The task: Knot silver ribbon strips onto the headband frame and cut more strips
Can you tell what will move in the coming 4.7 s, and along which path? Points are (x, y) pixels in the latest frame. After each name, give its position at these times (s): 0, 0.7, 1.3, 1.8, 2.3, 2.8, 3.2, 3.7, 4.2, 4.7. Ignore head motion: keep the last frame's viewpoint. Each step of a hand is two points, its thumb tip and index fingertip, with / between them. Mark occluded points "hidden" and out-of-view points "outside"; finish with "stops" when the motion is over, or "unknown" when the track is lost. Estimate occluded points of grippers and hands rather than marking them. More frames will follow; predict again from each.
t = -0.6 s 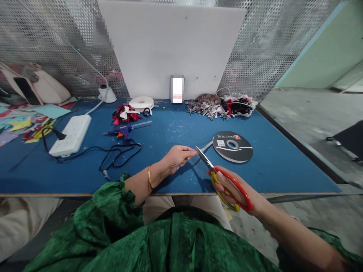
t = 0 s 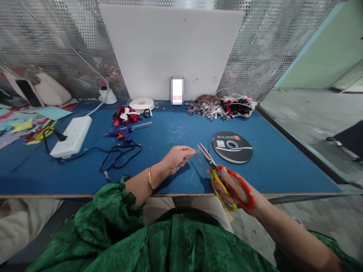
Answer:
red and yellow handled scissors: (223, 179) (224, 187) (227, 185) (230, 179) (250, 146) (258, 146) (263, 151) stops
silver ribbon strip: (195, 152) (191, 145) (189, 147) (173, 148) (174, 151) (185, 145) (186, 144) (186, 138) (184, 135) (184, 136)
left hand: (198, 151)/(196, 154) (193, 145)/(190, 146) (201, 149)/(197, 151) (183, 135)/(180, 143) (173, 127)/(184, 139) (189, 142)/(190, 148) (191, 142)/(192, 147) (188, 137)/(190, 141) (184, 133)/(186, 135) (186, 135)/(187, 138)
right hand: (220, 167)/(209, 175) (225, 176)/(209, 183) (228, 170)/(209, 176) (236, 168)/(216, 175) (241, 140)/(239, 139) (255, 145)/(264, 146) (212, 156)/(209, 158) (196, 139)/(197, 142) (187, 137)/(189, 143) (187, 138)/(187, 142)

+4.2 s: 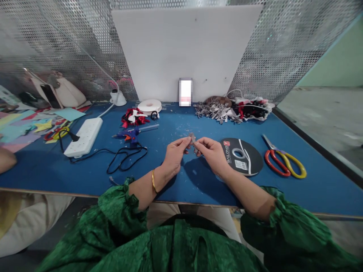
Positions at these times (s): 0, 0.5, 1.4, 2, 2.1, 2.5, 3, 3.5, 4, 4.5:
silver ribbon strip: (191, 139) (191, 140) (201, 143) (217, 124) (218, 122) (202, 131) (172, 148) (170, 145) (166, 145) (164, 147)
left hand: (192, 138)/(194, 139) (193, 139)/(194, 142) (203, 143)/(204, 152) (221, 112)/(222, 123) (222, 112)/(223, 123) (185, 111)/(185, 115) (140, 142)/(137, 146) (138, 144)/(139, 144) (129, 148)/(132, 148) (120, 151)/(114, 150)
right hand: (195, 142)/(196, 148) (195, 142)/(195, 147) (206, 135)/(205, 139) (213, 131)/(206, 136) (214, 131)/(209, 136) (209, 131)/(210, 143) (196, 147)/(200, 155) (201, 143)/(203, 151) (204, 140)/(203, 145) (205, 139)/(203, 143)

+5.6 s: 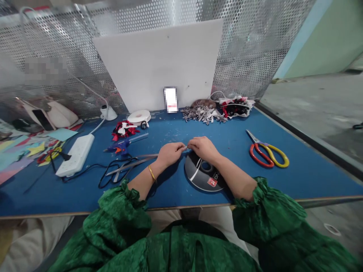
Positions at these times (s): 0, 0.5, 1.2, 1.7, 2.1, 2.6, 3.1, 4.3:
red and yellow handled scissors: (265, 152) (265, 152) (265, 152) (261, 150) (263, 151) (204, 173) (197, 167) (196, 167)
black ribbon spool: (206, 168) (197, 170) (211, 158) stops
silver ribbon strip: (145, 157) (142, 158) (141, 159) (140, 159) (139, 158) (136, 161) (136, 163) (136, 166)
left hand: (185, 148)/(186, 151) (183, 149)/(185, 153) (184, 147)/(184, 151) (184, 146)/(183, 148) (183, 147)/(181, 149) (181, 141)/(180, 146) stops
right hand: (190, 145)/(188, 149) (188, 154)/(193, 151) (242, 164)/(232, 155) (261, 153)/(270, 152) (253, 152)/(255, 142) (200, 160)/(195, 167) (191, 155)/(189, 163) (190, 156)/(187, 162)

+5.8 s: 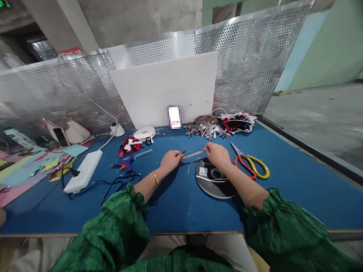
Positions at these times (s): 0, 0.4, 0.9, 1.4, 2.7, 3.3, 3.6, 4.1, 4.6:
silver ribbon strip: (192, 155) (184, 158) (193, 154) (159, 160) (154, 166) stops
silver ribbon strip: (183, 153) (186, 126) (213, 118) (189, 136) stops
left hand: (182, 154)/(183, 160) (187, 127)/(186, 129) (214, 121)/(216, 115) (195, 150)/(196, 158) (188, 155)/(188, 153) (187, 157)/(191, 155) (188, 156)/(191, 156) (188, 155)/(191, 160) (193, 160)/(195, 161)
right hand: (204, 149)/(205, 151) (202, 151)/(202, 152) (200, 149)/(200, 150) (195, 153)/(195, 156) (191, 155)/(192, 159) stops

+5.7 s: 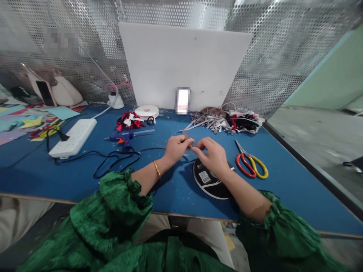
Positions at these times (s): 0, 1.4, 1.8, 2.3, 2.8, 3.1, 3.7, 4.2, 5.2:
black ribbon spool: (214, 176) (214, 176) (214, 176) (214, 176) (214, 176) (214, 176) (214, 176) (214, 176) (222, 171)
silver ribbon strip: (183, 136) (191, 134) (186, 131) (176, 135) (159, 150) (156, 155) (147, 158) (143, 160) (127, 155)
left hand: (193, 140)/(193, 145) (188, 128)/(191, 131) (173, 119)/(176, 121) (154, 125)/(155, 127) (128, 146)/(129, 145) (123, 156)/(125, 153) (189, 150)/(191, 154) (188, 152)/(185, 159) (173, 142)/(171, 148)
right hand: (192, 149)/(196, 150) (198, 142)/(197, 151) (200, 141)/(199, 150) (200, 143)/(199, 149) (195, 149)/(195, 156) (191, 153)/(193, 160) (191, 153)/(192, 159) (189, 161)/(190, 150) (195, 163)/(199, 150)

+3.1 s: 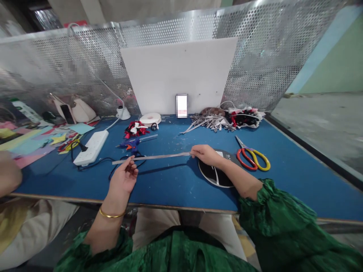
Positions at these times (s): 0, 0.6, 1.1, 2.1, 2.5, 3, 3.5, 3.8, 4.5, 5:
silver ribbon strip: (160, 156) (152, 160) (149, 161) (136, 158) (132, 159) (134, 158) (137, 156) (134, 157) (143, 161) (141, 163)
left hand: (132, 159)/(133, 157) (189, 149)/(192, 153) (189, 152)/(187, 158) (175, 144)/(174, 150) (170, 142)/(169, 148) (179, 147)/(178, 153) (181, 149)/(179, 154) (176, 148)/(174, 153) (188, 153)/(190, 156) (189, 155)/(191, 159)
right hand: (191, 152)/(194, 159) (192, 152)/(194, 158) (191, 160)/(192, 150) (196, 161)/(200, 149) (203, 161)/(207, 151) (190, 148)/(187, 147) (189, 152)/(192, 157) (192, 151)/(195, 156) (193, 155)/(193, 158) (193, 153)/(193, 157)

